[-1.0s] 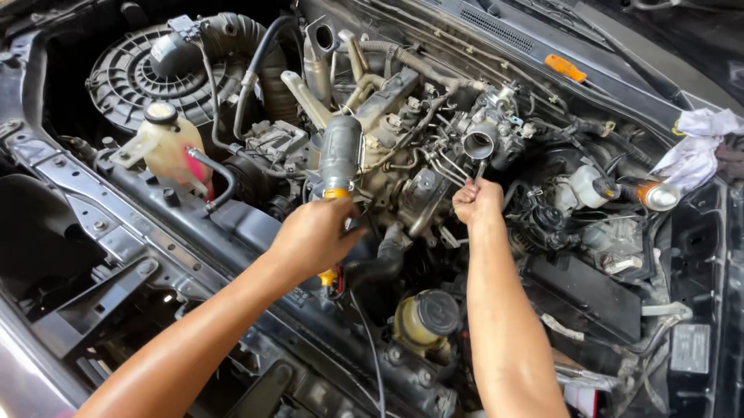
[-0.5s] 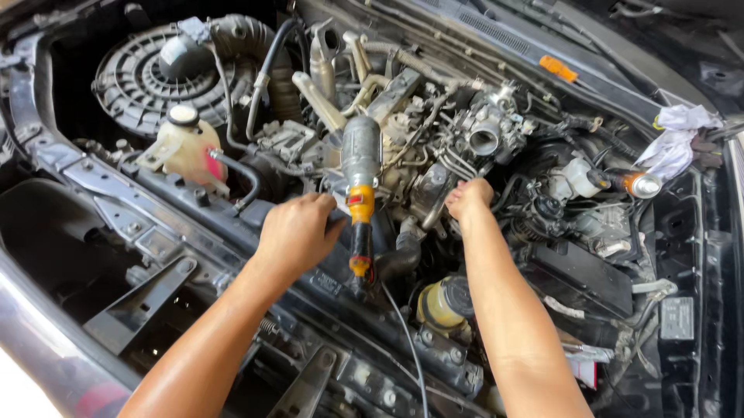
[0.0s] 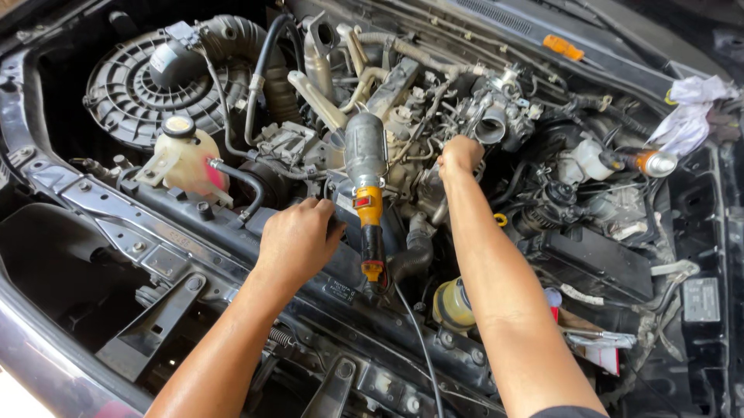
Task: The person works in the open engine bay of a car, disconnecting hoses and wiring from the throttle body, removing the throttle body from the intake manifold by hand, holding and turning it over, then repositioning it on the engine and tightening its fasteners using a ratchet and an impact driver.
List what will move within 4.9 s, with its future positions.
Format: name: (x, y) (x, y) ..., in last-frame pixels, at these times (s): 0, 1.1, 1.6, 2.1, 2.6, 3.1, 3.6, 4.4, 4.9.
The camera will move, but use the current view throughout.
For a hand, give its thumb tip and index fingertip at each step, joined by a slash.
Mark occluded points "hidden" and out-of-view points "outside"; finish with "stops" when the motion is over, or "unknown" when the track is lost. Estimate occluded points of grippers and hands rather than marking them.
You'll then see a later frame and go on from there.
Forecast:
metal socket wrench with extension: (472, 130) (479, 121) (477, 123) (474, 126) (479, 119) (482, 116) (477, 128) (512, 138) (500, 149)
right hand: (460, 141)/(455, 137) (470, 130)/(471, 128) (476, 127)/(469, 129) (465, 134)/(461, 121) (478, 133)/(473, 131) (478, 125)/(467, 127) (473, 131)/(469, 132) (502, 146)/(502, 153) (509, 139)/(506, 142)

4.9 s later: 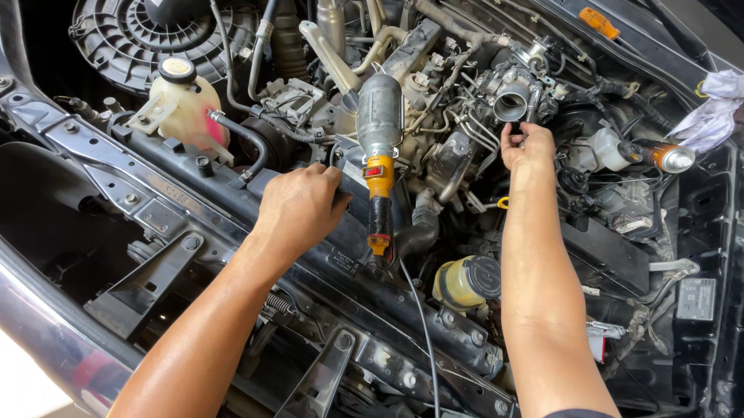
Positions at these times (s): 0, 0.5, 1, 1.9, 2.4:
metal socket wrench with extension: (516, 128) (507, 136) (497, 112) (494, 116) (504, 116)
left hand: (347, 201)/(332, 187) (343, 190)/(327, 177) (487, 131)/(461, 135) (444, 143)/(437, 135) (473, 136)/(455, 137)
right hand: (527, 118)/(523, 121) (520, 115)/(514, 116) (498, 106)/(495, 100) (518, 112)/(512, 107) (518, 112)/(512, 106)

